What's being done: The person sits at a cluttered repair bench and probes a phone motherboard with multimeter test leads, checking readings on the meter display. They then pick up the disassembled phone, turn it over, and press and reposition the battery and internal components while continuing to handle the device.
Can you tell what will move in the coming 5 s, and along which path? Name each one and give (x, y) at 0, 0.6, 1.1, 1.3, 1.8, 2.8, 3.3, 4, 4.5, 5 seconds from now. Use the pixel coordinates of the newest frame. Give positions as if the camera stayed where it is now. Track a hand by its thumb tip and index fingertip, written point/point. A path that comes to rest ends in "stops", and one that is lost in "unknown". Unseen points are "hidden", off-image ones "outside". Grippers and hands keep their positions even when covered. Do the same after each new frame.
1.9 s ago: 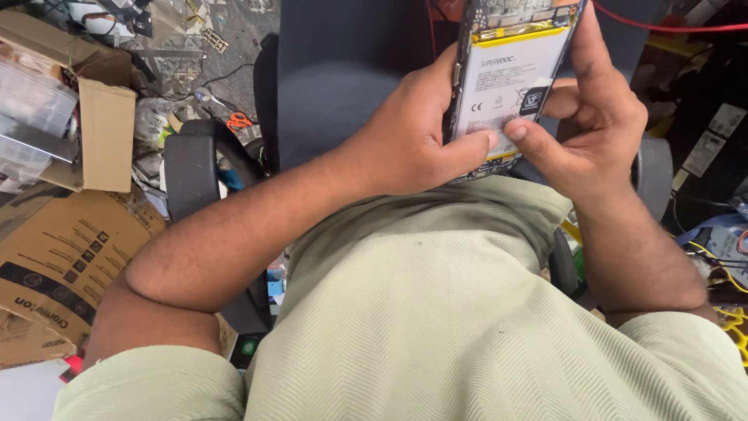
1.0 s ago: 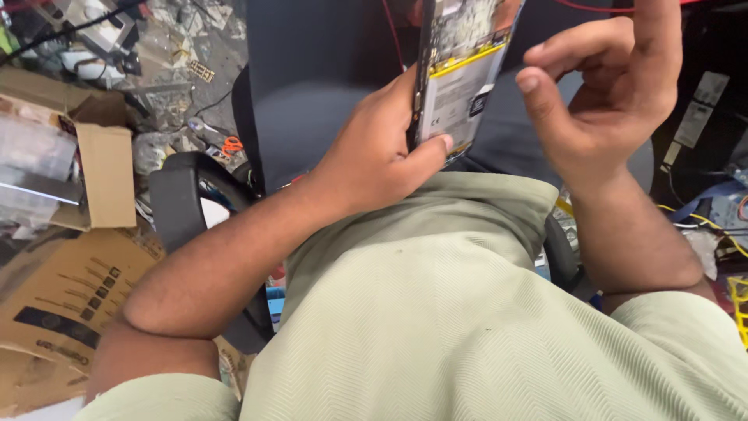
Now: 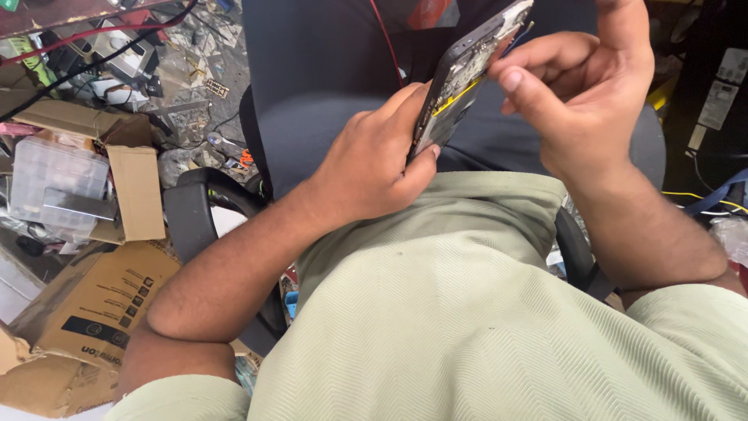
opened smartphone with exposed battery: (463, 80) (458, 86) (462, 88) (462, 88) (459, 93) (445, 99) (445, 99) (443, 100) (442, 98) (449, 93)
right hand: (513, 72)/outside (509, 67)/outside (514, 83)/outside (505, 81)/outside (485, 85)/outside (492, 92)/(497, 49) (496, 88)/(484, 58) (488, 91)/(463, 67) (492, 87)/(476, 56) (470, 96)/(526, 14)

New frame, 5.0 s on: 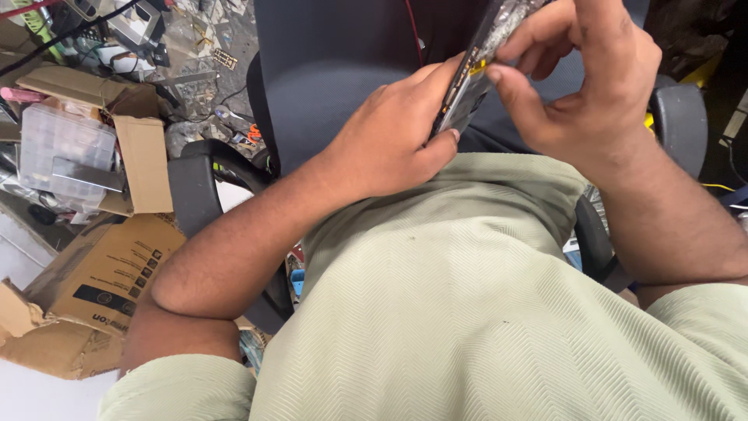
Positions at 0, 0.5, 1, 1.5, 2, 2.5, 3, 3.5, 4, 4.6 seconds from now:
opened smartphone with exposed battery: (478, 68) (486, 75) (497, 100) (493, 96) (494, 94) (491, 95) (494, 95) (480, 61) (475, 64) (483, 59)
left hand: (450, 135)/(474, 48) (451, 142)/(478, 60) (453, 163)/(477, 93) (450, 163)/(479, 92) (456, 163)/(480, 92) (454, 161)/(476, 87) (459, 158)/(482, 82) (455, 136)/(470, 61) (447, 136)/(469, 48) (441, 131)/(471, 44)
right hand: (501, 71)/outside (516, 83)/outside (537, 58)/(545, 47) (531, 54)/(542, 43) (512, 62)/(543, 46) (504, 62)/(538, 41) (499, 73)/(533, 38) (503, 73)/outside (486, 78)/(544, 12) (487, 75)/(528, 27)

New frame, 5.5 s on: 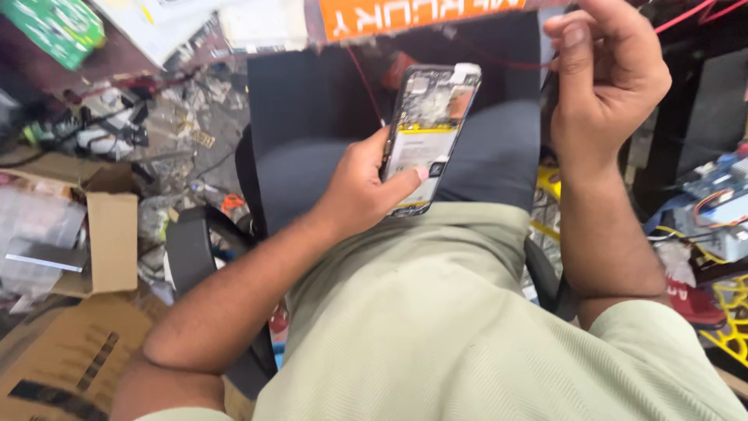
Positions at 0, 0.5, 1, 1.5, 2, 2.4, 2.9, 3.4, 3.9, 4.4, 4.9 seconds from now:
opened smartphone with exposed battery: (428, 138) (408, 97) (394, 62) (393, 60) (391, 57) (393, 57) (395, 57) (394, 59) (400, 55) (392, 60) (393, 61)
blue precision screwdriver: hidden hidden hidden outside (419, 7) (396, 30) (373, 18) (362, 32) (383, 20) (365, 40) (385, 27)
left hand: (424, 171)/(429, 137) (411, 122)/(410, 96) (397, 86)/(403, 54) (393, 80)/(399, 53) (400, 75)/(402, 55) (396, 76)/(400, 48) (402, 74)/(404, 43) (403, 75)/(400, 39) (406, 73)/(408, 46) (403, 78)/(404, 46) (402, 80)/(403, 51)

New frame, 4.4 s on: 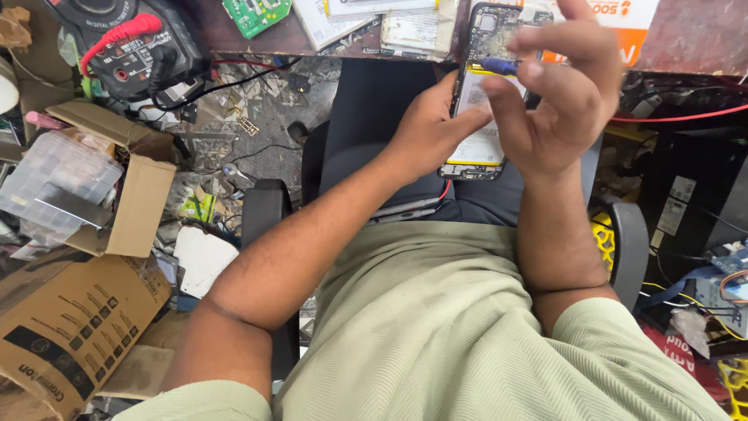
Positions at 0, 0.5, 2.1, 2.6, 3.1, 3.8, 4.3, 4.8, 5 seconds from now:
opened smartphone with exposed battery: (485, 89) (484, 90) (493, 95) (492, 103) (486, 114) (476, 132) (474, 133) (478, 140) (479, 138)
blue precision screwdriver: (505, 67) (524, 59) hidden hidden hidden hidden hidden hidden hidden
left hand: (494, 107)/(497, 79) (492, 108)/(495, 83) (495, 112)/(497, 90) (493, 119)/(493, 95) (483, 109)/(493, 104) (486, 125)/(480, 118) (468, 120)/(469, 118) (487, 137)/(479, 127) (489, 138)/(477, 127)
right hand: (500, 70)/(550, 53) (508, 59)/(569, 25) unknown

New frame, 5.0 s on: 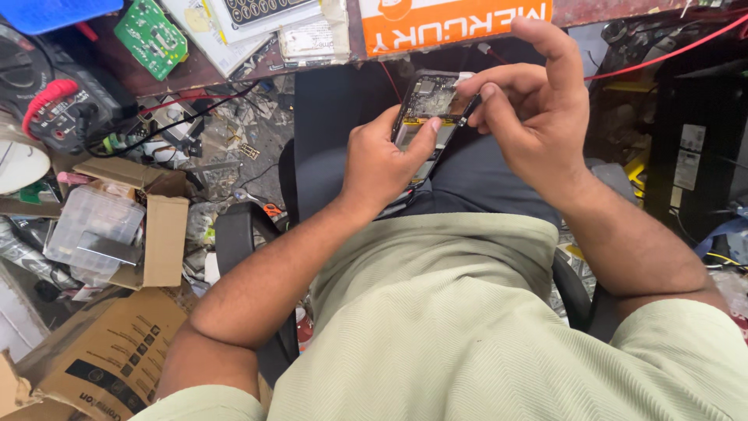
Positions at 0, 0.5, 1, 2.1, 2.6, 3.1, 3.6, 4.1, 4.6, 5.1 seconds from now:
opened smartphone with exposed battery: (428, 125) (426, 119) (427, 118) (428, 125) (424, 128) (411, 122) (405, 123) (418, 124) (432, 115) (425, 119)
left hand: (435, 123)/(426, 114) (433, 122)/(418, 120) (432, 124)/(416, 123) (422, 133)/(412, 132) (415, 122)/(414, 121) (399, 109)/(405, 107) (395, 111)/(400, 108) (406, 113)/(411, 112) (419, 103)/(423, 106) (411, 108)/(420, 100)
right hand: (489, 88)/(523, 30) (484, 85)/(501, 40) (481, 89)/(498, 55) (486, 91)/(495, 64) (485, 89)/(491, 70) (482, 100)/(483, 91) (504, 71)/(505, 47) outside (498, 88)/(489, 86) (473, 73)/(477, 58)

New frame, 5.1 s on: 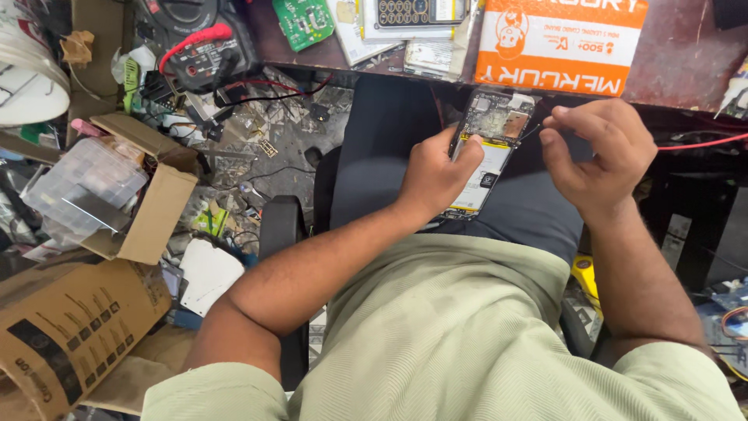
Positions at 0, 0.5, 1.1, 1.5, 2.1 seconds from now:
opened smartphone with exposed battery: (485, 152) (481, 173) (466, 158) (451, 156) (438, 162)
left hand: (478, 139)/(482, 135) (481, 144)/(477, 141) (459, 143)/(461, 145) (444, 145)/(446, 148) (433, 148)/(433, 151)
right hand: (547, 122)/(560, 110) (446, 66)/(446, 44) (549, 97)/(564, 94) (564, 156)/(593, 187) (596, 141)/(598, 130)

